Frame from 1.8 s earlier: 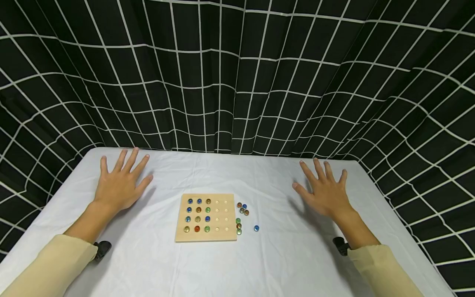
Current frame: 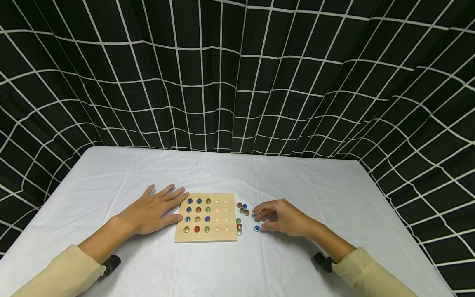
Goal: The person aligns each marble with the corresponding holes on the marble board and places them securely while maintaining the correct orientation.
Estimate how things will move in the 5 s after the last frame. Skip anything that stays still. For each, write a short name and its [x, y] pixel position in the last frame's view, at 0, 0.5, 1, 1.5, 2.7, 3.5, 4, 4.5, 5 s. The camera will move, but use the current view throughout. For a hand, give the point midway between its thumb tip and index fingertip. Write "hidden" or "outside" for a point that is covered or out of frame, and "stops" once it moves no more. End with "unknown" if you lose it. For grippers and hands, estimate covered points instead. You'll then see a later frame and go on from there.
light blue marble: [257, 229] [256, 228] [254, 229] [244, 225] [227, 227] stops
green marble: [238, 220] [238, 220] [238, 220] [238, 220] [238, 220] [238, 220] [238, 219] [237, 218] [224, 221]
right hand: [261, 222] [258, 224] [255, 227] [248, 222] [229, 228] [243, 218] [241, 220] [239, 219] [228, 220]

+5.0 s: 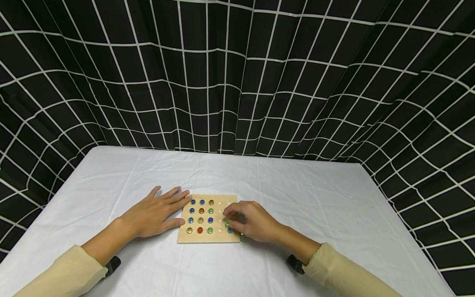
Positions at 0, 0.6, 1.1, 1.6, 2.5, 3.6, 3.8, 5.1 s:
green marble: [227, 223] [220, 230] stops
reddish amber marble: [242, 230] [242, 230] [242, 230] [242, 230] [242, 233] [232, 219] stops
right hand: [231, 222] [223, 229] [233, 221] [243, 227] [244, 233] [234, 219] [233, 219] [245, 231]

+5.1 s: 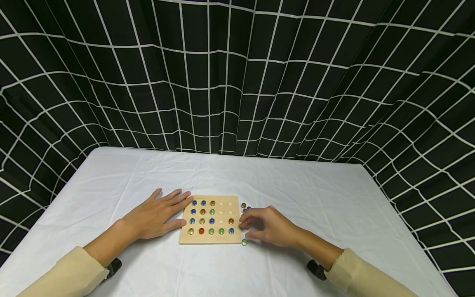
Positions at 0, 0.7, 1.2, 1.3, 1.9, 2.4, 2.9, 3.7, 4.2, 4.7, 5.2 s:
pale green marble: [244, 242] [244, 243] [244, 234] [243, 232] [229, 222] [223, 222] stops
right hand: [246, 232] [246, 241] [247, 233] [246, 230] [233, 220] [225, 222] [223, 219] [250, 203] [255, 209] stops

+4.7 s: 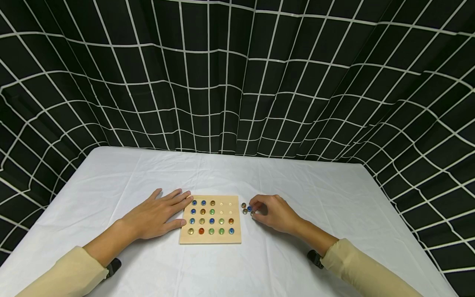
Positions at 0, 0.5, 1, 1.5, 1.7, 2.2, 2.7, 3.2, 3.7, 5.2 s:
golden amber marble: [252, 214] [251, 213] [240, 207] [232, 211] stops
dark blue marble: [249, 209] [249, 209] hidden hidden hidden hidden hidden [247, 208] [245, 207] [222, 211]
right hand: [256, 212] [255, 211] [244, 207] [235, 210] [233, 210] [236, 207] [250, 204] [250, 206] [249, 202] [223, 208]

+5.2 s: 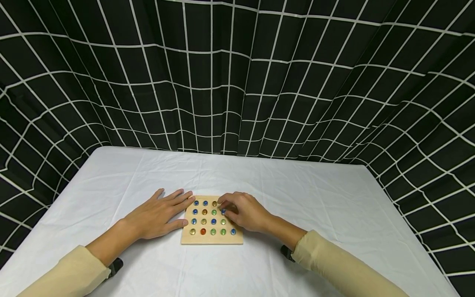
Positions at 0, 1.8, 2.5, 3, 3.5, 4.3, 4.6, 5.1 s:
brown marble: hidden [243, 206] [243, 206] [243, 206] [242, 205] [235, 203] stops
right hand: [225, 209] [246, 202] [246, 204] [246, 204] [245, 201] [237, 201] [235, 201] [240, 200]

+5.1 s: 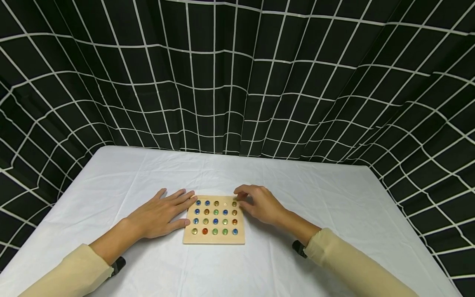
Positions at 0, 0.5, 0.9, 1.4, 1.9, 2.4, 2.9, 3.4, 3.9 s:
smoky gray-green marble: [252, 215] [252, 215] [255, 215] [255, 216] [253, 214] [246, 204] [236, 201] [229, 201] [225, 203]
right hand: [242, 200] [254, 207] [259, 212] [257, 213] [256, 211] [249, 204] [240, 201] [232, 199] [227, 201]

